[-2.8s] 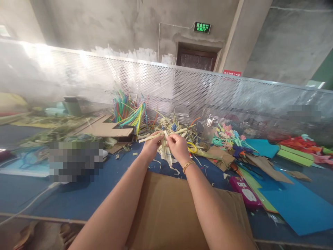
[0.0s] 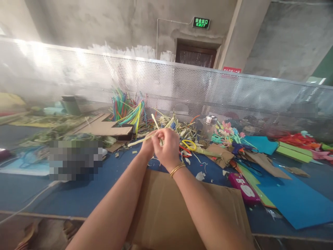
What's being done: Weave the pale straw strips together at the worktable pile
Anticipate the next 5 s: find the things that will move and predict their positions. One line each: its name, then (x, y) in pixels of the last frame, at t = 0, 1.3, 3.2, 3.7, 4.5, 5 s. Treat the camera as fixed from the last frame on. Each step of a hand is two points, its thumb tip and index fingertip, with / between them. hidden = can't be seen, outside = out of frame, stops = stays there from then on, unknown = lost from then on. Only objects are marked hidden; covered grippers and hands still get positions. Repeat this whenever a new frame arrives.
bunch of pale straw strips: (158, 135) (166, 136) (168, 141) (153, 142) (160, 136) (158, 135)
right hand: (154, 139)/(156, 135) (175, 132)/(174, 136) (172, 135)/(171, 138) (149, 143)/(149, 146) (166, 139)/(166, 143) (163, 140)/(163, 145)

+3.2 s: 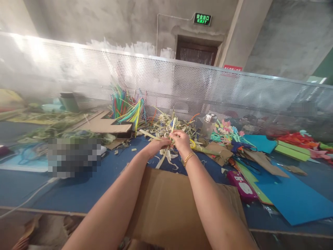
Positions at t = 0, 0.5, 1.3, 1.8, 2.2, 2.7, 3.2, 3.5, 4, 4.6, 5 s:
bunch of pale straw strips: (168, 139) (153, 140) (160, 133) (158, 132) (156, 132) (155, 132) (157, 131) (163, 131) (167, 132) stops
right hand: (172, 133)/(171, 136) (149, 141)/(149, 144) (166, 137)/(165, 141) (163, 138)/(162, 142) (160, 141)/(159, 145) (159, 143)/(158, 144) (159, 138)/(160, 146) (168, 131)/(164, 136) (168, 132)/(169, 133) (168, 133)/(170, 137) (168, 133)/(168, 136)

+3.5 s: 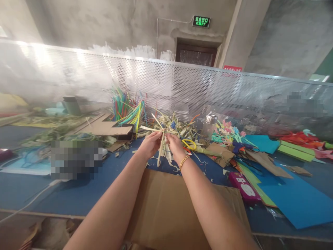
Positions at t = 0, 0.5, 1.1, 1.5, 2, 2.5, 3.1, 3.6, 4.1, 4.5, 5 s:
bunch of pale straw strips: (163, 133) (167, 133) (166, 134) (167, 135) (162, 135) (166, 134) (167, 139) (151, 129) (149, 129) (149, 129) (145, 127)
left hand: (164, 133)/(164, 133) (166, 136)/(166, 137) (167, 138)/(169, 143) (168, 136)/(167, 138) (165, 136)/(164, 136) (167, 135)/(168, 136) (170, 140)/(168, 143) (157, 130)/(156, 129) (153, 131)/(152, 129) (152, 129)/(152, 128) (151, 127)/(148, 127)
right hand: (168, 133)/(164, 137) (168, 133)/(169, 134) (168, 134)/(170, 139) (168, 134)/(169, 137) (165, 136)/(164, 138) (169, 134)/(168, 139) (176, 132)/(175, 135) (177, 133)/(178, 132) (171, 143)/(171, 143) (171, 144)/(171, 143) (181, 136)/(182, 136)

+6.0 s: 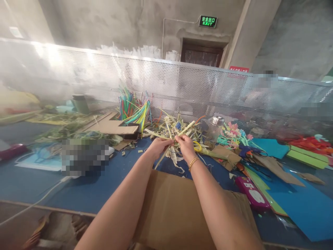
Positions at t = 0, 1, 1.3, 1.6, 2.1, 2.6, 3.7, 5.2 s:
bunch of pale straw strips: (172, 138) (164, 136) (161, 137) (165, 136) (164, 134) (164, 133) (167, 132) (170, 131)
left hand: (176, 141)/(173, 144) (169, 136)/(167, 137) (167, 136)/(164, 139) (170, 138)/(169, 139) (166, 137)/(164, 137) (164, 135)/(163, 137) (167, 136)/(168, 131) (170, 135)/(168, 133)
right hand: (176, 136)/(177, 140) (168, 141)/(167, 147) (164, 144)/(164, 150) (169, 142)/(167, 147) (169, 140)/(168, 139) (170, 138)/(168, 139) (169, 134)/(170, 136) (172, 134)/(170, 135)

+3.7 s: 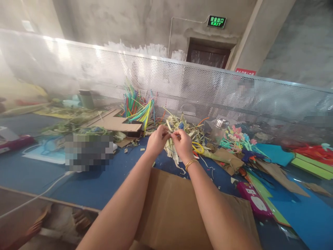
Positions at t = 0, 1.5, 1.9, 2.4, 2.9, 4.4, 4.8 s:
bunch of pale straw strips: (170, 132) (173, 131) (175, 134) (176, 134) (175, 133) (179, 131) (178, 132)
left hand: (170, 136)/(171, 132) (173, 135)/(172, 133) (176, 136)/(176, 132) stops

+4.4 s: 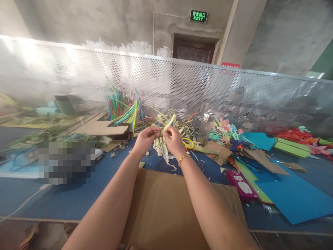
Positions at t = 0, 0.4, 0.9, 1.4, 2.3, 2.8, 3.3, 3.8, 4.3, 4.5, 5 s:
bunch of pale straw strips: (165, 128) (165, 129) (163, 131) (162, 130) (163, 130) (163, 133) (163, 131) (161, 132) (158, 133) (159, 134) (163, 131)
right hand: (164, 132)/(164, 134) (164, 133)/(165, 135) (164, 133)/(164, 135) (164, 133)/(164, 135) (162, 136)/(164, 138) (161, 137)/(163, 134) (163, 134)/(167, 133) (160, 136)/(164, 136) (159, 136)/(156, 135) (158, 136)/(156, 136) (162, 133)/(165, 133)

